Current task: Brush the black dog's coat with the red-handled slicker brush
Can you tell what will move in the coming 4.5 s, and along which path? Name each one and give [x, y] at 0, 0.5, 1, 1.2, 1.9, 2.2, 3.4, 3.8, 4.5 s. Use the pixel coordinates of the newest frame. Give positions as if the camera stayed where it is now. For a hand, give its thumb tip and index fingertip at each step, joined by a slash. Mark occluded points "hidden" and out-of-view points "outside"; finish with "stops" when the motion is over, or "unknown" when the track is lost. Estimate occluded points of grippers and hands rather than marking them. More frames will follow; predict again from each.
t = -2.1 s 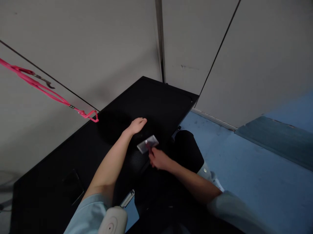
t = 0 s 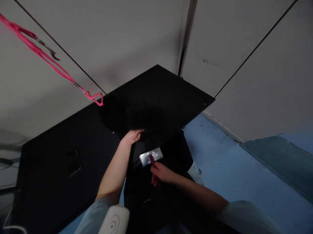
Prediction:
red-handled slicker brush: [152, 158] [148, 139] [152, 135] [155, 149] [155, 142] [155, 135] [151, 135] [156, 134] [151, 137]
left hand: [144, 130]/[144, 128] [147, 130]/[146, 131] [149, 127]/[148, 132] [150, 128]/[150, 132] [150, 127]/[150, 131] [149, 127]/[149, 131] [149, 125]/[148, 129] [148, 125]/[148, 129] [144, 123]/[145, 125]
right hand: [148, 163]/[149, 165] [149, 151]/[150, 153] [153, 151]/[153, 153] [153, 153]/[154, 157] [155, 152]/[155, 154] [157, 147]/[157, 149] [151, 148]/[151, 149] [157, 143]/[157, 144] [157, 143]/[158, 138]

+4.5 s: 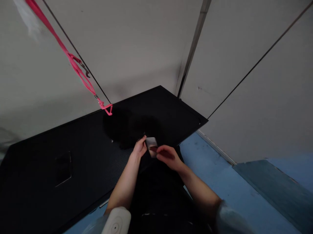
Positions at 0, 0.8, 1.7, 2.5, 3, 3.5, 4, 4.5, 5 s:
red-handled slicker brush: [153, 148] hidden [147, 153] [149, 150] [159, 138] [149, 148] [154, 143] [155, 147] [149, 152]
left hand: [147, 135]/[147, 137] [144, 136]/[144, 143] [134, 154]/[133, 162] [135, 157]/[133, 160] [137, 155]/[134, 157] unknown

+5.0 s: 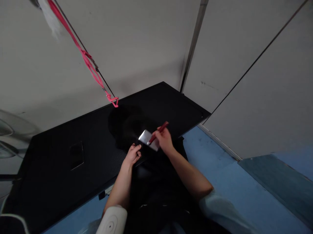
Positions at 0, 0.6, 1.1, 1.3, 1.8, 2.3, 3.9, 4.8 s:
red-handled slicker brush: [152, 139] [152, 140] [161, 130] [152, 137] [158, 127] [160, 127] [156, 114] [155, 112]
right hand: [162, 130]/[164, 127] [163, 130]/[165, 127] [162, 127]/[164, 123] [163, 126]/[165, 123] [157, 124]/[159, 119] [162, 124]/[164, 121] [155, 110]/[157, 107] [153, 110]/[156, 107]

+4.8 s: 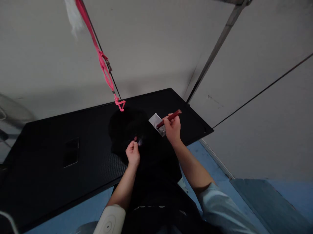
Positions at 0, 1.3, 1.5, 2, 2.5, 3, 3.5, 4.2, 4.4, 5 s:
red-handled slicker brush: [160, 124] [152, 133] [150, 137] [142, 158] [160, 143] [144, 162] [155, 146] [148, 149] [157, 134] [156, 144]
left hand: [137, 142]/[137, 140] [129, 147]/[130, 143] unknown
right hand: [160, 122]/[162, 119] [154, 130]/[157, 127] [152, 132]/[155, 129] [152, 142]/[154, 138] [162, 144]/[165, 142] [156, 148]/[159, 144] [158, 143]/[161, 139] [153, 138]/[155, 134] [155, 133]/[157, 129] [159, 139]/[161, 137]

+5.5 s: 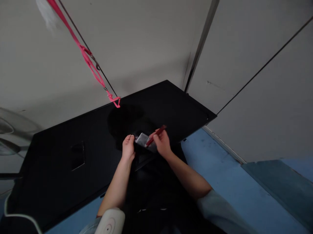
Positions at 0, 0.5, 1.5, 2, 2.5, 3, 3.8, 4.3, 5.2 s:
red-handled slicker brush: [149, 141] [168, 131] [144, 141] [164, 154] [147, 155] [166, 129] [151, 138] [145, 129] [154, 124]
right hand: [161, 131]/[164, 129] [170, 133]/[172, 131] [139, 130]/[139, 130] [160, 144]/[161, 142] [158, 136]/[159, 132] [168, 128]/[170, 124] [153, 125]/[154, 122] [145, 117]/[146, 113] [152, 118]/[153, 114]

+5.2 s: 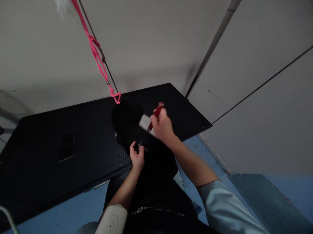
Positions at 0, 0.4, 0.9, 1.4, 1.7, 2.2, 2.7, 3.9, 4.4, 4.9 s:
red-handled slicker brush: [150, 125] [148, 143] [162, 128] [161, 135] [160, 134] [150, 144] [160, 116] [162, 126] [156, 145] [184, 137]
left hand: [142, 145]/[136, 141] [140, 145]/[136, 141] [139, 144]/[135, 141] [138, 143]/[134, 140] [139, 145]/[134, 142] [139, 147]/[134, 144] [145, 148]/[137, 145] [144, 144]/[138, 140] [140, 141]/[138, 137] [147, 143]/[143, 131]
right hand: [149, 119]/[150, 115] [154, 125]/[155, 122] [163, 124]/[165, 120] [165, 129]/[167, 126] [164, 128]/[165, 124] [157, 128]/[158, 123] [155, 117]/[157, 113] [164, 121]/[166, 118] [170, 133]/[171, 130] [190, 134]/[190, 136]

